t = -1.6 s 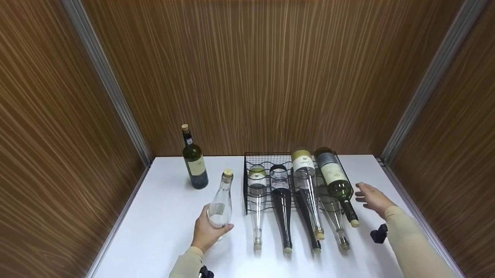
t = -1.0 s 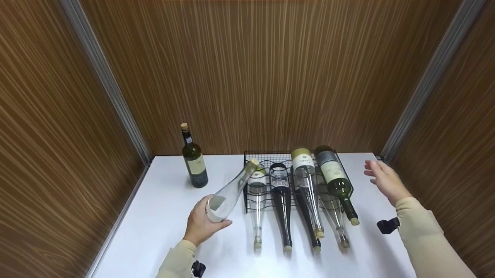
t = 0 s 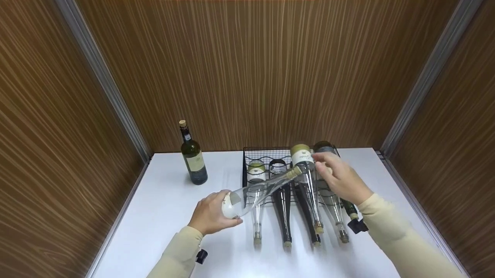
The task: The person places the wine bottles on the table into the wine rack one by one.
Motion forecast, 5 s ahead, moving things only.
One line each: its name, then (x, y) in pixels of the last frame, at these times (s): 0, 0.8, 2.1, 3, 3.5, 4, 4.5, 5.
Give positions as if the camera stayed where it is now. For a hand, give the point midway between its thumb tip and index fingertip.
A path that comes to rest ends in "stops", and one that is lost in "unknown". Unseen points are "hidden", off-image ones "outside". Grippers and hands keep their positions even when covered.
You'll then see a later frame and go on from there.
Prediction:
clear glass wine bottle with white and gold label: (248, 198) (257, 210) (260, 197) (280, 174) stops
left hand: (241, 204) (252, 210) (247, 193) (247, 168) (260, 176) (262, 183) stops
right hand: (317, 159) (274, 203) (279, 201) (286, 188) (282, 188) (281, 189) (286, 193) (287, 199)

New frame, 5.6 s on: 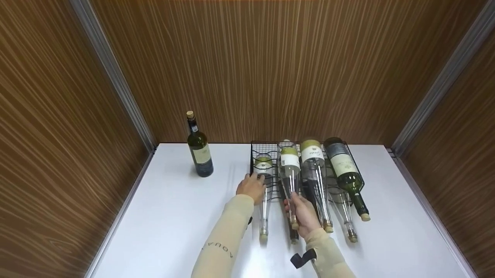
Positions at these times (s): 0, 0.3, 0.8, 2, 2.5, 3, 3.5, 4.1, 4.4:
left hand: (269, 178) (269, 178) (269, 178) (269, 179) (269, 178) (269, 179) (248, 170) (203, 131) (195, 115)
right hand: (293, 193) (293, 194) (295, 194) (296, 191) (297, 192) (305, 189) (355, 174) (388, 169) (381, 170)

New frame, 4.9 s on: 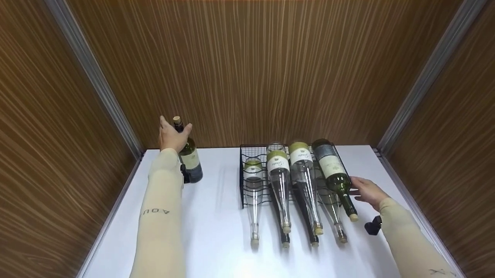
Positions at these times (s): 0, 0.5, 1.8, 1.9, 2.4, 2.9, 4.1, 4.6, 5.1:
green wine bottle with cream and navy label: (189, 155) (189, 155) (190, 159) (191, 160) (194, 166) (203, 177) (216, 207) stops
left hand: (180, 119) (180, 121) (182, 123) (183, 124) (186, 131) (196, 141) (214, 172) (216, 181) (220, 200)

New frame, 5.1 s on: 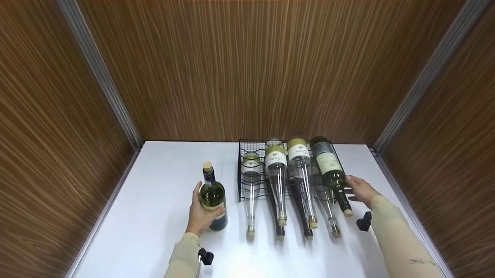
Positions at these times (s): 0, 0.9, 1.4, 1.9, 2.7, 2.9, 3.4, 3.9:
green wine bottle with cream and navy label: (213, 202) (214, 202) (214, 199) (212, 197) (219, 192) (227, 194) (238, 195) (241, 196)
left hand: (218, 192) (226, 204) (224, 205) (221, 203) (222, 194) (226, 193) (234, 187) (237, 185)
right hand: (349, 175) (349, 175) (353, 171) (363, 161) (348, 148) (339, 149) (308, 166) (285, 187)

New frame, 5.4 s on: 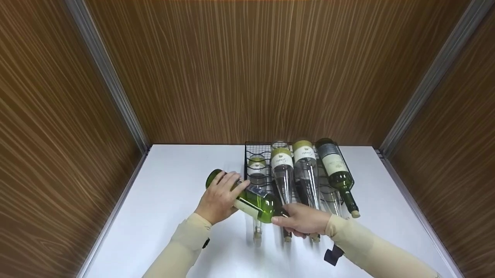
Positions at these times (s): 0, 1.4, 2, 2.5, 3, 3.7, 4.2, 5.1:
green wine bottle with cream and navy label: (251, 200) (259, 171) stops
left hand: (249, 190) (250, 171) (251, 176) stops
right hand: (279, 220) (257, 189) (257, 187) (262, 190) stops

